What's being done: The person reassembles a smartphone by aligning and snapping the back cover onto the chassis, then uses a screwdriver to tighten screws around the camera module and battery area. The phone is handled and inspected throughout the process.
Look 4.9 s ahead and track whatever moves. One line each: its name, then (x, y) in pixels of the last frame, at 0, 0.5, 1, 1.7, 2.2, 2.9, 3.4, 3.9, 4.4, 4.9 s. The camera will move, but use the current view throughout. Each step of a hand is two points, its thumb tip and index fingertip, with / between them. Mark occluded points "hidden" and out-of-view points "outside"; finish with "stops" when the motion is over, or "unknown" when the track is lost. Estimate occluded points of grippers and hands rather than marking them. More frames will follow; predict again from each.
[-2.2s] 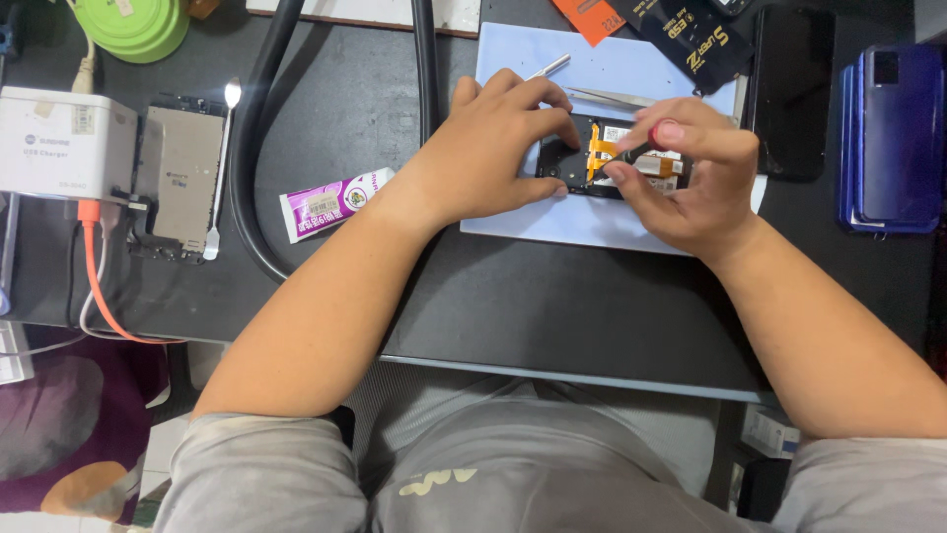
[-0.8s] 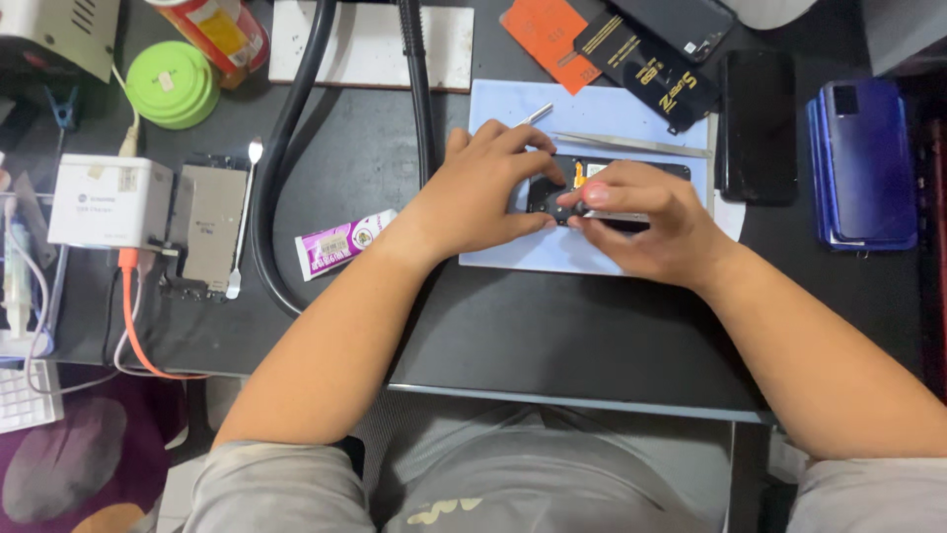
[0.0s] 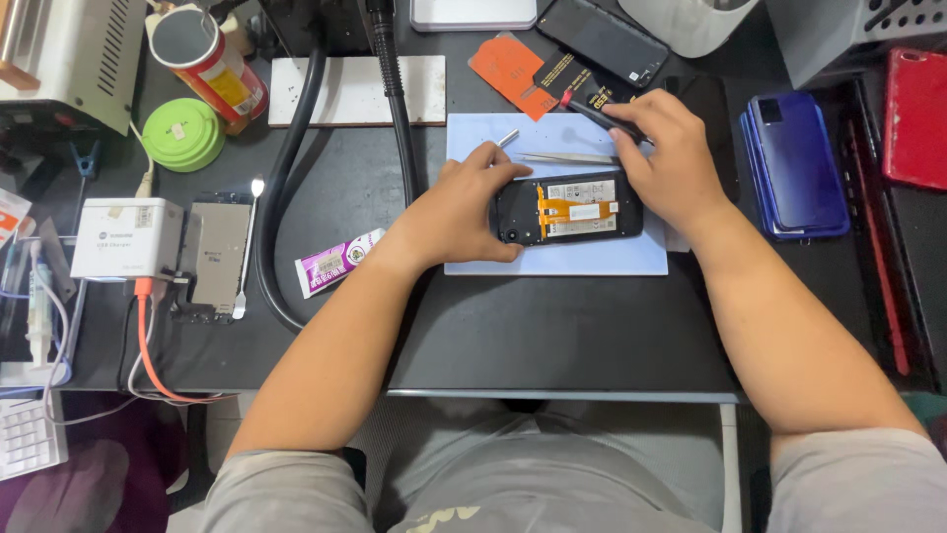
black smartphone with removable back: (568, 209) (563, 215) (564, 210) (532, 148) (483, 155) (486, 142) (490, 151) (510, 144) (531, 159) (543, 177)
black phone back cover: (602, 40) (602, 40) (602, 40) (602, 40) (602, 49) outside (529, 137) (501, 162) (518, 177) (531, 198)
red-capped precision screwdriver: (604, 118) (589, 138) (582, 161) stops
left hand: (514, 254)/(529, 175) (501, 244)/(539, 170) (498, 233)/(531, 168) (534, 162)/(508, 101) (463, 134)/(467, 116) (469, 127)/(462, 112) (448, 114)/(491, 95) (459, 125)/(495, 96) (487, 129)/(525, 113) (508, 137)/(543, 137)
right hand: (613, 133)/(607, 110) (614, 144)/(608, 129) (612, 130)/(608, 117) (570, 171)/(570, 147) (619, 64)/(639, 70) outside (595, 150)/(596, 115) (561, 178)/(567, 152) (560, 185)/(571, 196) (598, 162)/(585, 152)

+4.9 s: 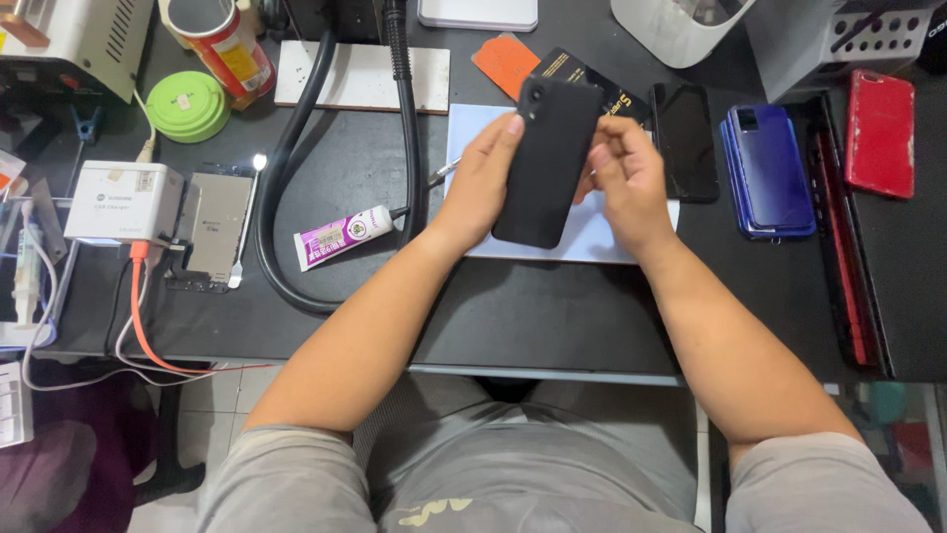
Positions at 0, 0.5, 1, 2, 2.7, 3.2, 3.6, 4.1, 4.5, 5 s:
black smartphone with removable back: (546, 163) (553, 188) (559, 213) (517, 129) (548, 149) (568, 163) (576, 181) (615, 166) (639, 154) (678, 139)
black phone back cover: (547, 163) (555, 188) (561, 213) (517, 129) (549, 149) (568, 162) (577, 181) (616, 166) (640, 153) (678, 138)
left hand: (516, 123)/(547, 127) (542, 144)/(566, 154) (559, 165)/(579, 170) (463, 110)/(504, 97) (506, 127)/(544, 125) (527, 133)/(560, 136) (547, 146)/(575, 142) (578, 170)/(602, 169) (584, 181)/(607, 174) (587, 187)/(615, 177)
right hand: (597, 150)/(585, 141) (620, 131)/(605, 140) (606, 138)/(589, 145) (566, 165)/(548, 157) (589, 151)/(562, 145) (612, 139)/(581, 130) (637, 128)/(597, 122) (697, 118)/(655, 100) (731, 114)/(686, 96) (766, 109)/(711, 87)

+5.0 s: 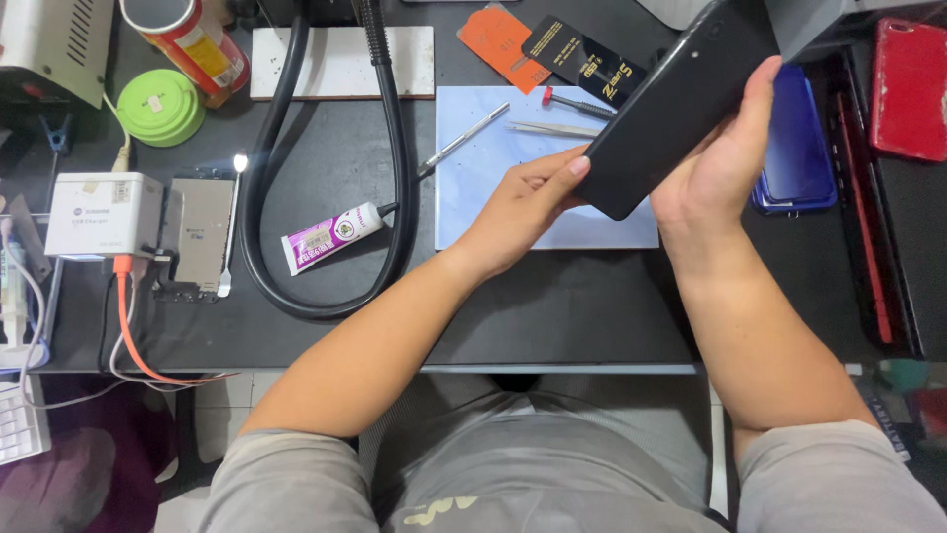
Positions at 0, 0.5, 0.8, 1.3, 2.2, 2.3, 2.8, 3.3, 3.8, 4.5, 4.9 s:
black smartphone with removable back: (678, 107) (631, 108) (655, 102) (633, 115) (585, 139) (580, 144) (581, 131) (570, 145) (582, 161) (582, 115) (573, 129)
black phone back cover: (678, 107) (628, 111) (649, 106) (631, 108) hidden hidden hidden hidden hidden hidden hidden
left hand: (579, 165)/(611, 152) (521, 122)/(562, 122) (538, 134)/(579, 121) (576, 174)/(589, 125) (543, 136)/(552, 112) (532, 131)/(551, 112) (542, 138)/(548, 95) (572, 181)/(590, 131) (570, 192)/(586, 156) (529, 132)/(523, 97) (542, 149)/(535, 124)
right hand: (777, 67)/(715, 45) (732, 96)/(701, 64) (754, 93)/(715, 65) (631, 127)/(695, 55) (620, 140)/(634, 121) (606, 152)/(621, 124) (629, 129)/(634, 114) (589, 166)/(609, 113) (577, 180)/(595, 161) (638, 122)/(651, 109) (617, 149)/(636, 133)

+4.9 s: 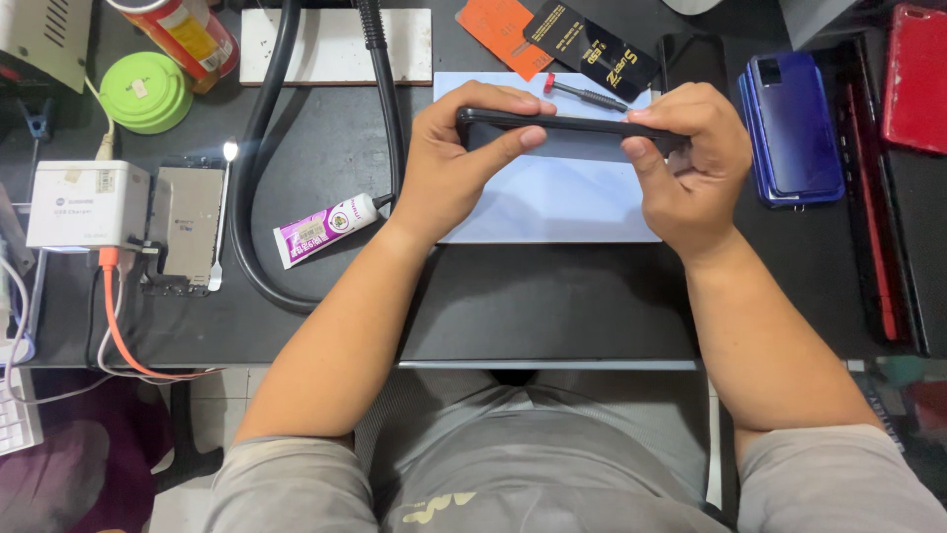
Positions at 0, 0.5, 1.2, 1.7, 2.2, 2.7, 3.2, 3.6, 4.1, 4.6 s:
black smartphone with removable back: (573, 126) (455, 53) (556, 97) (585, 100) (779, 140) (857, 186) (895, 189) stops
glossy black smartphone: (692, 64) (692, 64) (692, 64) (692, 64) (692, 64) (692, 64) (692, 64) (794, 119) (833, 77) (647, 134)
left hand: (539, 139)/(532, 112) (393, 51)/(406, 32) (538, 137)/(526, 79) (562, 147)/(543, 80) (601, 189)/(601, 140) (705, 198)/(710, 168) (673, 180)/(679, 151) (661, 158)/(670, 131) (674, 139)/(666, 91) (598, 146)/(573, 47)
right hand: (620, 138)/(640, 120) (628, 86)/(643, 71) (575, 132)/(592, 61) (541, 166)/(604, 61) (708, 180)/(783, 109) (770, 213)/(835, 172) (712, 185)/(770, 141) (673, 162)/(717, 112) (745, 92)/(783, 46) (638, 138)/(594, 111)

